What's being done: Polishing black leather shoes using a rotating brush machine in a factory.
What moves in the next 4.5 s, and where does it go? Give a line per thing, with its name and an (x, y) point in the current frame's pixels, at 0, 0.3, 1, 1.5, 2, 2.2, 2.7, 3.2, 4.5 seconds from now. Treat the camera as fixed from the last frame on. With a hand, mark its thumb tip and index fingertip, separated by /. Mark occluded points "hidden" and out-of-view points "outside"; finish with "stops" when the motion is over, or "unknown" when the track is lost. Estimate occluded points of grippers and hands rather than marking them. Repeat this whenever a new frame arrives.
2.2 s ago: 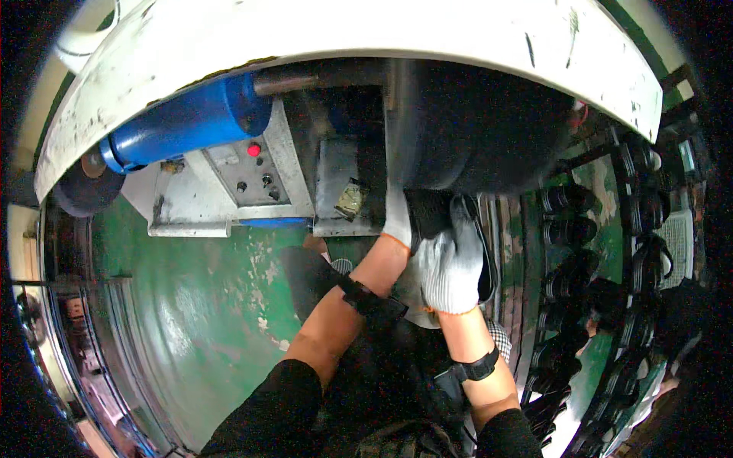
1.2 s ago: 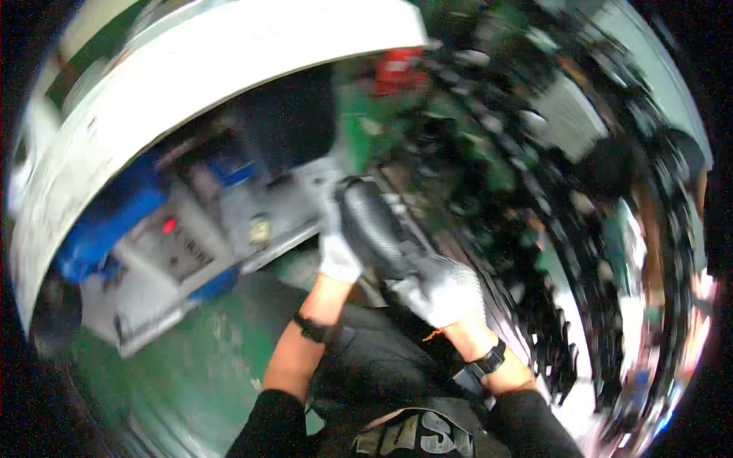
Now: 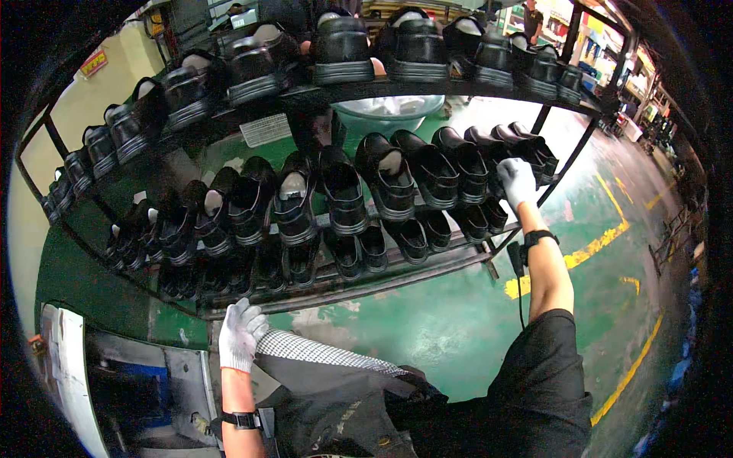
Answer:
black leather slip-on shoe: (519, 147) (510, 146) (458, 292) (199, 366) (176, 400) (169, 407) (175, 397) (177, 397) (183, 406)
left hand: (229, 307)/(246, 302) (233, 307)/(249, 304) (248, 312)/(265, 305) (195, 376)/(207, 350) (170, 414)/(169, 386) (165, 414)/(162, 390) (156, 409)/(160, 390) (163, 410)/(163, 399) (160, 405)/(159, 394)
right hand: (501, 167)/(503, 165) (518, 145)/(516, 137) (469, 270)/(465, 267) (244, 390)/(250, 374) (168, 371)/(170, 389) (152, 377)/(149, 389) (164, 377)/(167, 377) (171, 376)/(164, 371) (161, 365)/(155, 361)

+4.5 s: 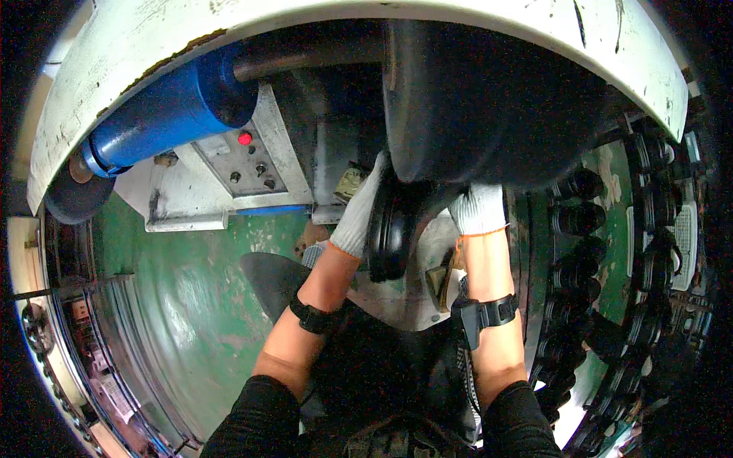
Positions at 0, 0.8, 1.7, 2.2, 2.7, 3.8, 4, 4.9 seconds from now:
black leather slip-on shoe: (401, 223) (405, 192) (384, 174) (471, 227) (441, 219) (454, 215) (473, 233) outside
left hand: (388, 157)/(408, 150) (401, 156)/(406, 137) (323, 125)/(364, 104) (430, 155)/(459, 141) (422, 137)/(438, 126) (410, 177)/(461, 177) (436, 195)/(487, 203) (566, 374)/(560, 381)
right hand: (469, 164)/(471, 144) (466, 188)/(467, 157) (424, 183)/(421, 156) (512, 190)/(509, 172) (485, 171)/(484, 164) (493, 243)/(477, 214) (464, 303)/(465, 287) outside

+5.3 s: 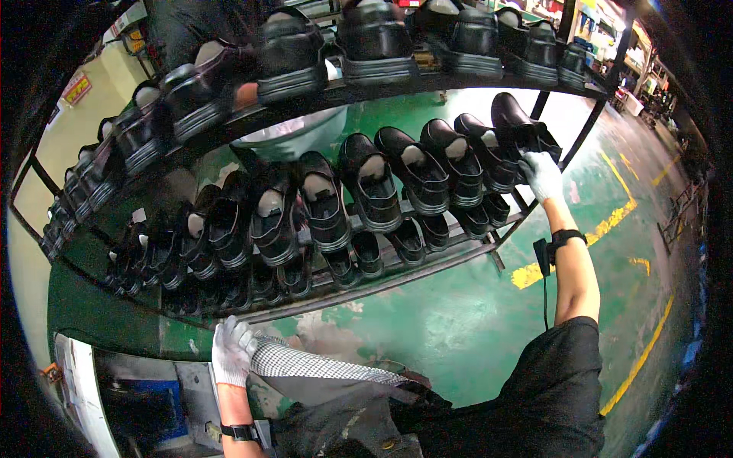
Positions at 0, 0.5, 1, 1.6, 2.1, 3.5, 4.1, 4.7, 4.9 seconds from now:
black leather slip-on shoe: (522, 132) (508, 142) (508, 142) hidden hidden hidden hidden hidden hidden
black leather slip-on shoe: hidden (534, 130) (435, 304) (201, 422) (219, 430) (234, 397) (232, 425) (214, 430) (201, 428)
left hand: (218, 326)/(232, 318) (230, 321)/(245, 315) (284, 338)/(297, 328) (211, 440)/(206, 416) (230, 443)/(220, 424) (240, 435)/(240, 427) (209, 446)/(204, 417) (202, 440)/(198, 416) (191, 438)/(188, 414)
right hand: (524, 161)/(527, 156) (548, 155)/(548, 143) (442, 296)/(439, 287) (207, 409)/(196, 405) (220, 406)/(214, 402) (247, 368)/(245, 367) (233, 410)/(232, 410) (209, 415)/(214, 422) (189, 409)/(187, 418)

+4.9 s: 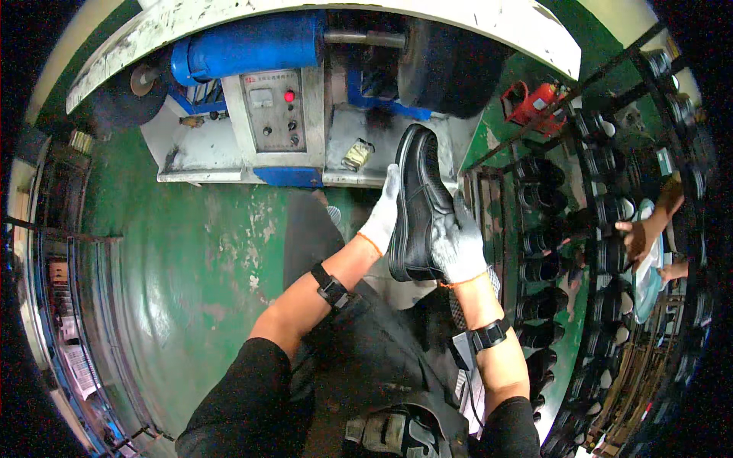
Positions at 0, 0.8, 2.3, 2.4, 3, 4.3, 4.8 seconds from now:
black leather slip-on shoe: (419, 204) (415, 166) (400, 184) (399, 182) (426, 160) (387, 138) (443, 177)
left hand: (393, 166)/(432, 175) (389, 99)/(416, 113) (384, 115)/(401, 123) (389, 116)/(405, 122) (415, 132)/(424, 119) (353, 90)/(378, 84) (408, 120)/(428, 114)
right hand: (460, 205)/(450, 200) (447, 138)/(439, 128) (442, 148)/(439, 135) (442, 147)/(441, 132) (467, 153)/(465, 144) (421, 138)/(427, 143) (469, 134)/(471, 131)

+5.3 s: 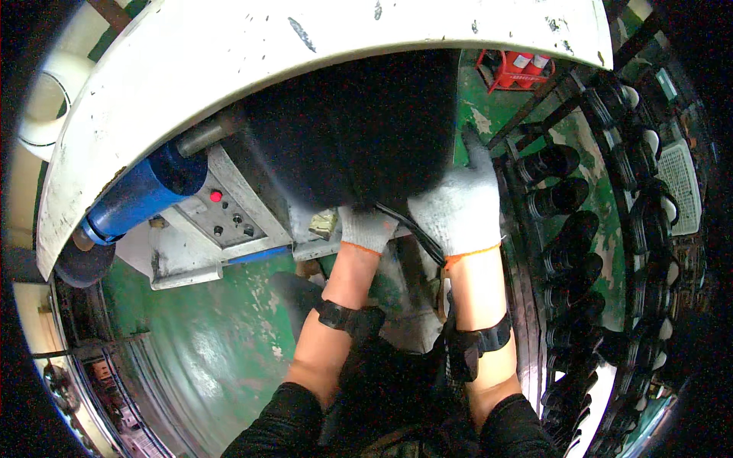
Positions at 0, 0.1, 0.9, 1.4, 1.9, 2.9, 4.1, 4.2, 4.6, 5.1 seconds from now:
black leather slip-on shoe: (412, 229) (400, 227) (421, 254) (481, 350) outside outside hidden hidden hidden hidden
black leather slip-on shoe: hidden hidden hidden hidden hidden hidden outside outside (503, 452) (546, 427)
left hand: (345, 176)/(374, 153) (335, 182)/(363, 161) (345, 204)/(426, 205) (444, 284)/(512, 280) (462, 312)/(469, 288) (458, 428)/(457, 423) (466, 378)/(468, 349) (485, 381)/(477, 349) (524, 377)/(518, 362) (382, 374)/(371, 359)
right hand: (423, 179)/(421, 171) (409, 179)/(403, 161) (442, 304)/(432, 280) (466, 455)/(482, 444) outside outside outside outside outside (556, 444)/(550, 444)

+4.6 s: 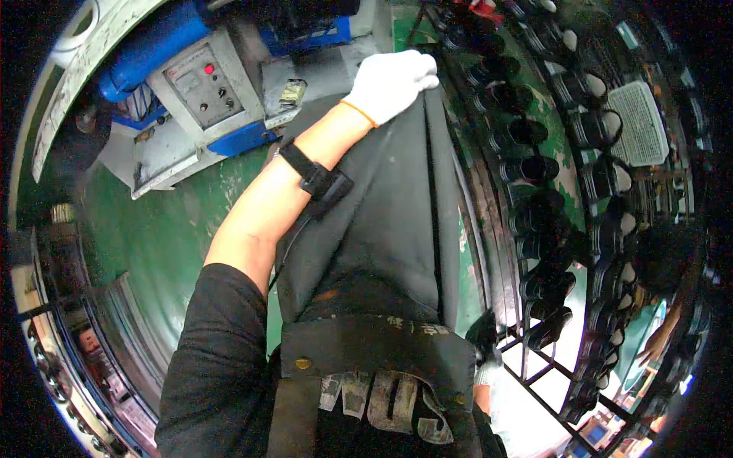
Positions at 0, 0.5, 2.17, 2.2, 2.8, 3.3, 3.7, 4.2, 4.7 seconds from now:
black leather slip-on shoe: (482, 335) (513, 221) (341, 80) (341, 80) (313, 64) (313, 72) (324, 93) (328, 67) (344, 66)
left hand: (437, 84)/(428, 78) (324, 148)/(315, 139) (297, 47)/(334, 50) (296, 46)/(331, 48) (283, 39)/(296, 39) (284, 48)/(303, 54) (284, 52)/(303, 52) (320, 47)/(325, 32) (326, 48)/(331, 40)
right hand: (495, 351)/(492, 345) (535, 245)/(527, 246) (362, 47)/(347, 50) (362, 47)/(347, 49) (345, 46)/(350, 50) (334, 43)/(337, 40) (345, 49)/(340, 49) (370, 52)/(365, 35) (382, 56)/(381, 50)

